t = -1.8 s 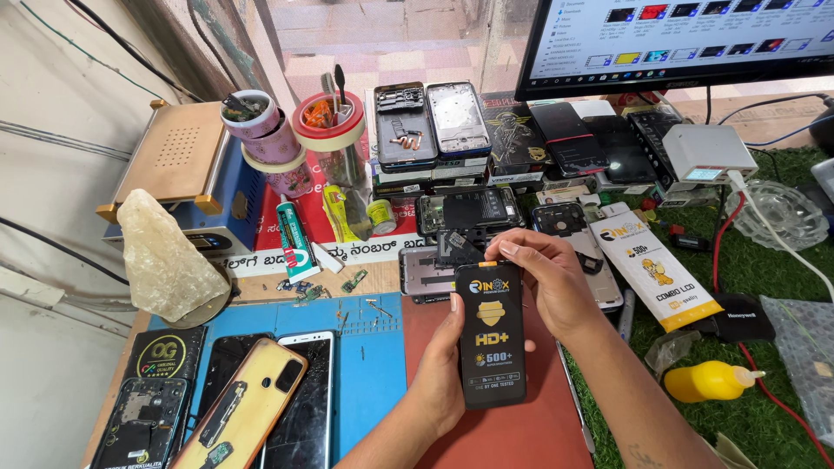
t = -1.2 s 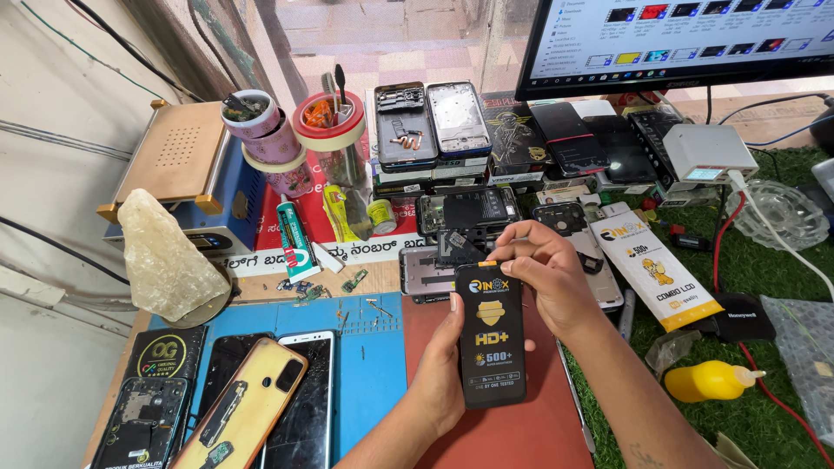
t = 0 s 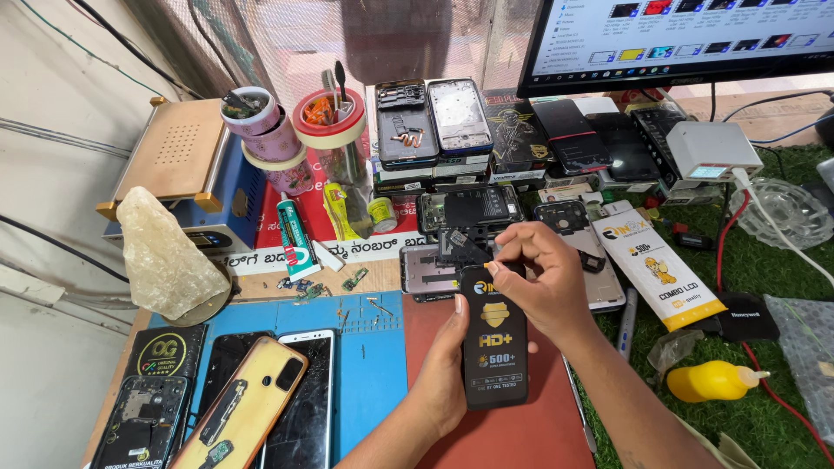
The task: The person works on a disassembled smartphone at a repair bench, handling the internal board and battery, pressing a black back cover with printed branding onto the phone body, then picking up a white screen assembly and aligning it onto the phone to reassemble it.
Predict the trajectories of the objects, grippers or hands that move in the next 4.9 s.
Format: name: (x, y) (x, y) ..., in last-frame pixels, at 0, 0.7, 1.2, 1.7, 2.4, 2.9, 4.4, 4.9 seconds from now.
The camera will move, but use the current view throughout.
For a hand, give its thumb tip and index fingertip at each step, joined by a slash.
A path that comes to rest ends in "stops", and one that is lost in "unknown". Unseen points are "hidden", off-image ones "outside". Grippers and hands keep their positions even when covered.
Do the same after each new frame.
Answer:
backless smartphone with branded screen film: (494, 335) (492, 336) (492, 337) (492, 341) (491, 341) (489, 340) (469, 329) (451, 319)
left hand: (456, 296)/(506, 306) (455, 295)/(509, 308) (451, 298)/(505, 308) (451, 301)/(501, 305) (449, 298)/(508, 302) (446, 299)/(507, 304) (413, 292)/(477, 285) (392, 293)/(440, 274)
right hand: (493, 268)/(500, 245) (487, 268)/(484, 260) (491, 274)/(479, 262) (491, 274)/(486, 264) (510, 253)/(497, 253) (503, 258)/(491, 259) (479, 311)/(470, 236) (486, 394)/(438, 285)

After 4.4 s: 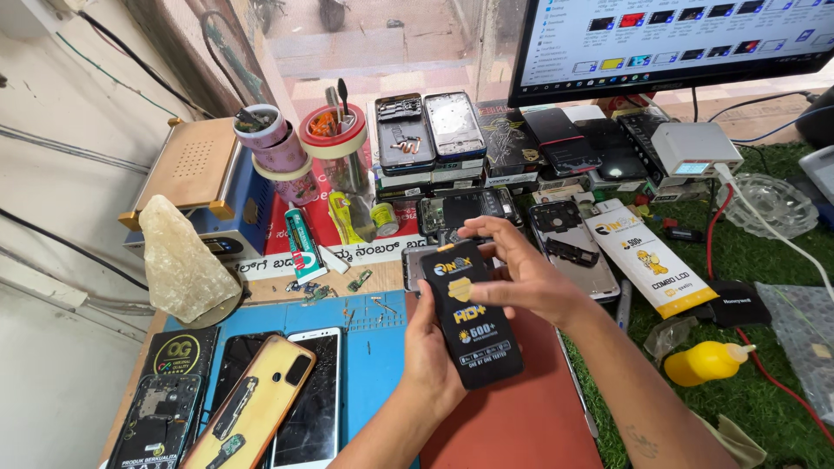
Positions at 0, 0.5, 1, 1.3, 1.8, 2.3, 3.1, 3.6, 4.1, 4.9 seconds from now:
backless smartphone with branded screen film: (470, 315) (453, 307) (455, 308) (458, 309) (481, 320) (481, 321) (483, 320) (482, 322) (486, 319) (454, 303)
left hand: (416, 282)/(477, 275) (397, 285)/(442, 267) (399, 284)/(447, 265) (418, 280)/(463, 275) (448, 286)/(486, 284) (448, 286)/(498, 290) (443, 286)/(499, 287) (434, 287)/(495, 287) (437, 286)/(497, 280) (401, 278)/(472, 273)
right hand: (478, 296)/(468, 228) (487, 374)/(440, 274) (489, 374)/(443, 279) (484, 369)/(443, 271) (490, 251)/(474, 241) (495, 251)/(482, 244) (508, 260)/(496, 250) (503, 258)/(493, 253) (503, 255)/(493, 247) (492, 366)/(458, 269)

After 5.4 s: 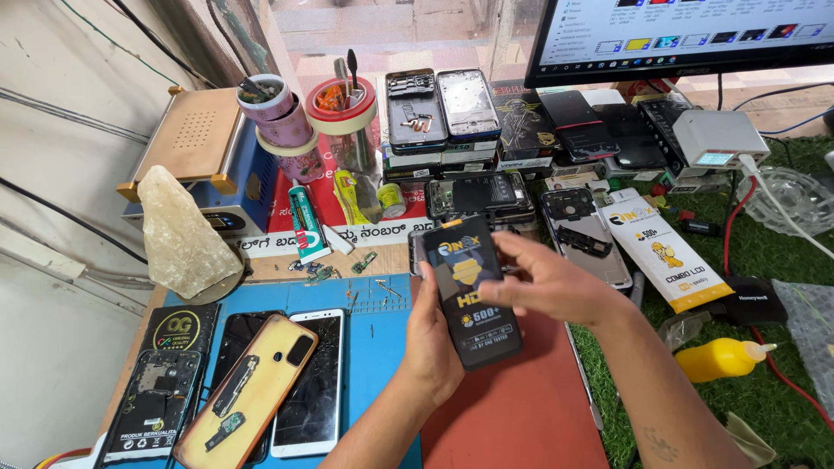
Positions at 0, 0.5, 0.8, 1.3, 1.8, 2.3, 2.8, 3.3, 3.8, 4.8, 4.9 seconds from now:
backless smartphone with branded screen film: (472, 293) (490, 305) (491, 305) (489, 302) (462, 288) stops
left hand: (419, 263)/(491, 264) (440, 268)/(518, 268) (440, 267)/(518, 267) (436, 267)/(509, 262) (408, 261)/(476, 254) (409, 261)/(478, 255) (404, 260)/(479, 258) (407, 259)/(481, 257) (407, 262)/(471, 254) stops
right hand: (486, 293)/(466, 254) (526, 231)/(499, 236) (527, 230)/(499, 234) (533, 229)/(503, 238) (503, 357)/(469, 257) (509, 361)/(473, 253) (499, 358)/(470, 252) (490, 346)/(466, 264) (458, 309)/(456, 259) (491, 312)/(462, 259) (490, 314)/(459, 258)

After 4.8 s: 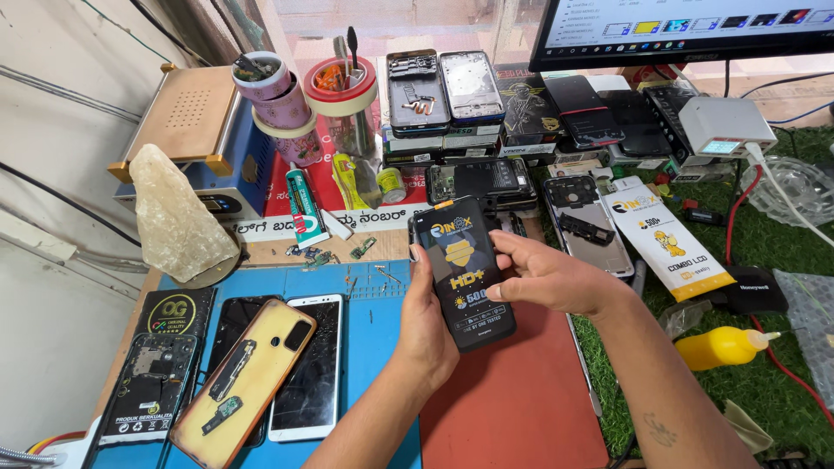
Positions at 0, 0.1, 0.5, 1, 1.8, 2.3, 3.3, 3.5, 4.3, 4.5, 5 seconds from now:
right hand: (491, 299)/(462, 245) (490, 300)/(460, 244) (489, 293)/(458, 239) (475, 317)/(459, 244) (474, 317)/(458, 244) (476, 299)/(457, 243) (468, 303)/(455, 242) (473, 300)/(459, 242) (464, 317)/(456, 239) (471, 306)/(457, 240) (484, 307)/(465, 245)

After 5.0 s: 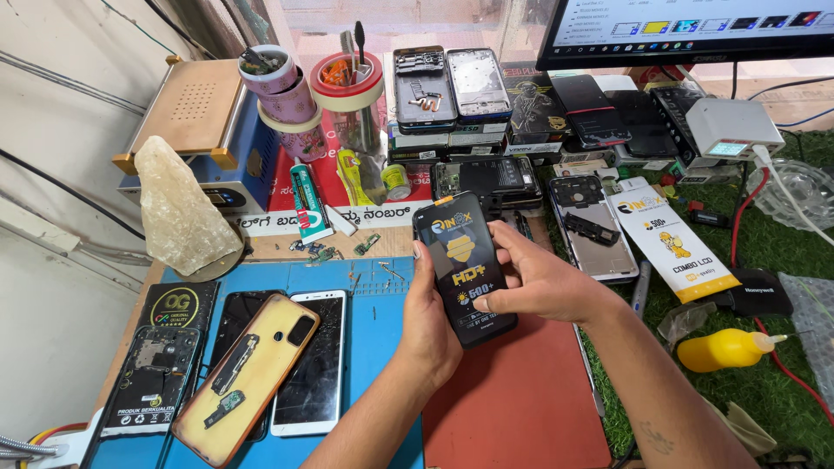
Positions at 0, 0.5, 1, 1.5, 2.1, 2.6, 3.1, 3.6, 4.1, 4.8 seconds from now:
left hand: (411, 242)/(480, 235) (413, 243)/(482, 239) (415, 242)/(483, 237) (412, 244)/(489, 244) (414, 244)/(491, 248) (420, 245)/(494, 249) (405, 238)/(476, 234) (402, 234)/(476, 232) (401, 236)/(473, 232) (414, 235)/(488, 226)
right hand: (487, 305)/(469, 242) (562, 345)/(526, 298) (532, 240)/(504, 199) (643, 161)/(575, 171) (497, 270)/(482, 201) (493, 271)/(486, 206) (496, 314)/(470, 231) (491, 307)/(465, 241) (484, 293)/(465, 243) (512, 224)/(494, 214)

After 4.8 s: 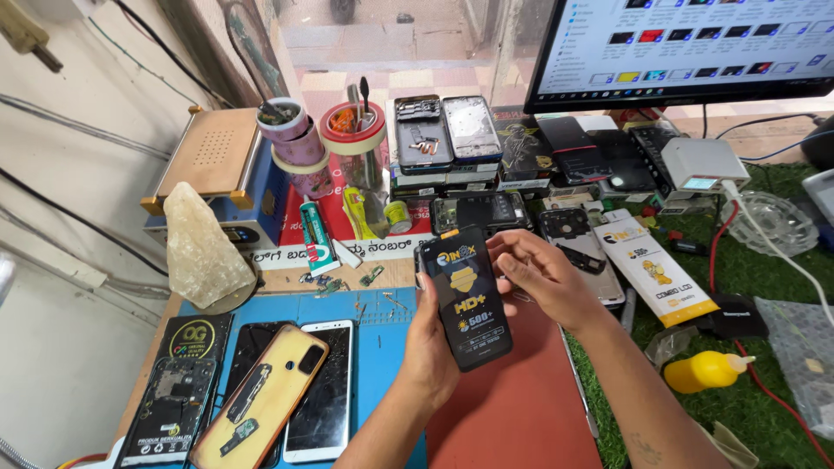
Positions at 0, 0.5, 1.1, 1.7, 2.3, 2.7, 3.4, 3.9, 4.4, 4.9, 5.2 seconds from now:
backless smartphone with branded screen film: (467, 298) (493, 296) (481, 280) (495, 306) (496, 319) (482, 350) (484, 353) (481, 362) (482, 365) (491, 362) (494, 365)
left hand: (418, 273)/(485, 263) (522, 328)/(522, 276) (507, 305)/(496, 257) (495, 306)/(485, 278) (495, 311)/(487, 286) (474, 294)/(483, 295) (478, 298)/(483, 296) (470, 304)/(475, 305) (475, 305)/(479, 302) (484, 302)/(487, 300) (488, 307)/(493, 304)
right hand: (506, 261)/(490, 251) (537, 269)/(505, 268) (498, 288)/(482, 274) (510, 260)/(496, 259) (506, 271)/(496, 274) (498, 306)/(481, 295) (493, 297)/(482, 302) (492, 304)/(478, 304) (521, 257)/(509, 272) (537, 359)/(529, 351) (515, 381)/(517, 362)

